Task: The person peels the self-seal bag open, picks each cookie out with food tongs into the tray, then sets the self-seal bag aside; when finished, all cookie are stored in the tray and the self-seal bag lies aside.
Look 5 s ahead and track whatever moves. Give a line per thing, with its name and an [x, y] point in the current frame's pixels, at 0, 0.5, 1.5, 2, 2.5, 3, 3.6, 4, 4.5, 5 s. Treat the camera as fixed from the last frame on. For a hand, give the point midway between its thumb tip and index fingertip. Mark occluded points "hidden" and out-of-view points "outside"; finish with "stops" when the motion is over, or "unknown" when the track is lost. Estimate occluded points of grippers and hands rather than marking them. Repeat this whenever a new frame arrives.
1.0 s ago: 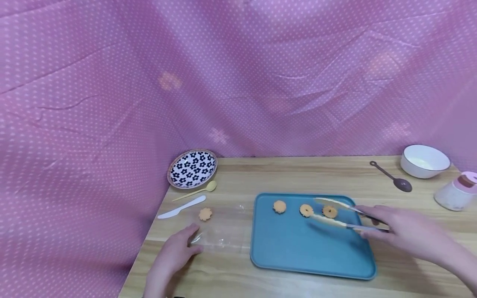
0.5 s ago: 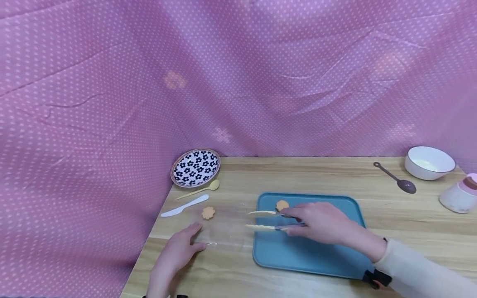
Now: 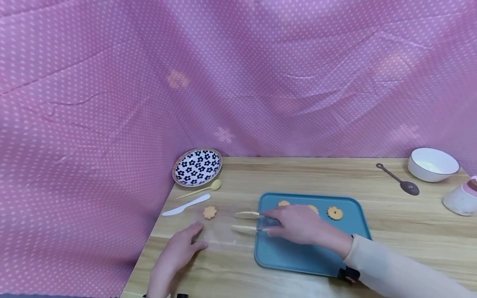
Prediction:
cream-tipped metal food tongs: [265, 223] [249, 218] [231, 219] [229, 219] [242, 217] [286, 219] [332, 246] [343, 243] [402, 221] [421, 237]
flower-shaped cookie: [209, 213] [209, 213] [203, 212] [202, 212] [213, 210] [252, 209] [289, 236] stops
clear self-seal bag: [225, 227] [225, 226] [217, 226] [215, 225] [221, 225] [224, 225] stops
right hand: [261, 223] [243, 219] [228, 219] [226, 222] [238, 218] [286, 223] [332, 247] [345, 244] [400, 233] [414, 242]

